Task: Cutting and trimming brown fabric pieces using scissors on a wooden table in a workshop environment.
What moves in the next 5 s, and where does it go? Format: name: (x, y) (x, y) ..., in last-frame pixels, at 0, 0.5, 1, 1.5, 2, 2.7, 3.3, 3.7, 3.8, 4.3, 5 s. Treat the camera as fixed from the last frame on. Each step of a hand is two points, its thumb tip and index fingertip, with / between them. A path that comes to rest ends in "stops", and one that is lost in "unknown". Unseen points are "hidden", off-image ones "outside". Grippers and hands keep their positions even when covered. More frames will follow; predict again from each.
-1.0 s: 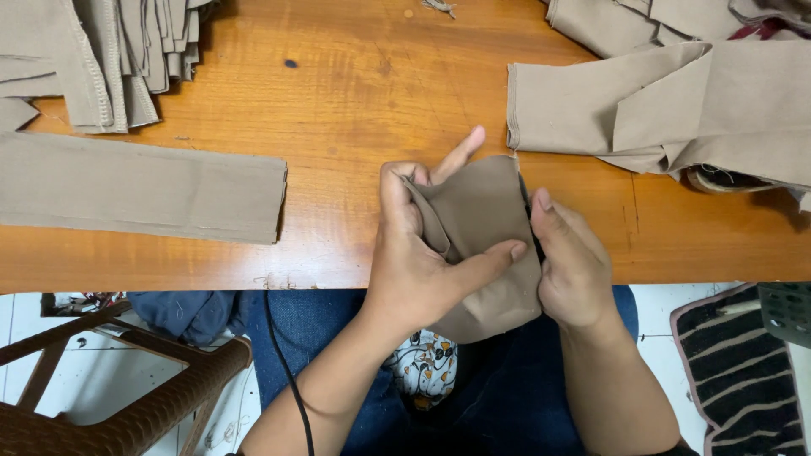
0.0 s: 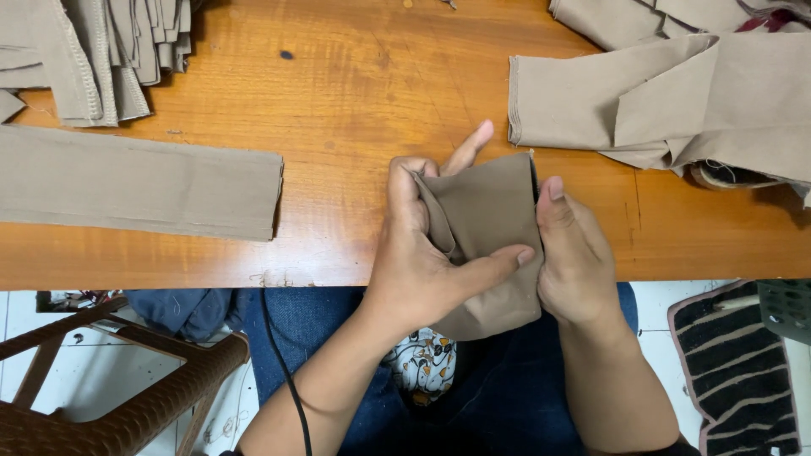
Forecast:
folded brown fabric piece: (488, 237) (490, 237) (490, 240) (491, 241) (472, 235) (470, 244) (478, 243) (479, 241) (479, 241) (482, 250) (505, 260)
small black thread snips: (537, 203) (542, 209) (543, 203) (544, 202) (553, 206) (546, 215) (550, 219) (549, 216) (550, 216) (581, 206) (617, 201)
left hand: (525, 249)/(437, 200) (525, 251)/(440, 199) (526, 257)/(445, 206) (526, 258)/(446, 205) (500, 224)/(430, 196) (510, 223)/(449, 198) (512, 222)/(453, 197) (514, 222)/(454, 197) (515, 222)/(453, 198) (501, 216)/(447, 189) (522, 259)/(467, 182)
right hand: (556, 178)/(482, 194) (560, 175)/(496, 195) (562, 170)/(491, 179) (564, 171)/(494, 182) (581, 174)/(533, 218) (548, 216)/(561, 252) (553, 216)/(568, 256) (557, 212)/(566, 254) (560, 211)/(567, 255) (599, 208)/(553, 230) (565, 195)/(574, 174)

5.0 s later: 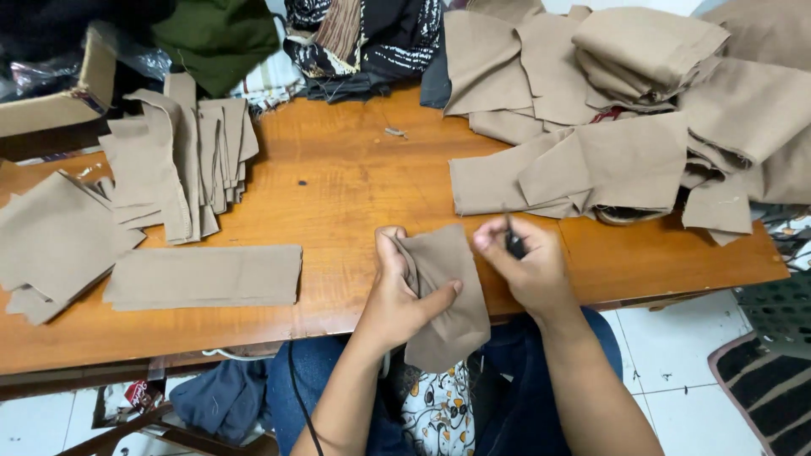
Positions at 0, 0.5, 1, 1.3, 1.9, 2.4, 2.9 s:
folded brown fabric piece: (446, 289) (451, 290) (436, 278) stops
small black thread snips: (513, 239) (482, 247) (453, 243) stops
left hand: (457, 286)/(413, 242) (436, 237)/(391, 247) (418, 233)/(375, 240) stops
right hand: (479, 241)/(484, 227) (481, 217)/(470, 255) (452, 225)/(440, 240) (453, 226)/(443, 235) (446, 222)/(442, 250) (449, 222)/(440, 239) (442, 221)/(437, 256)

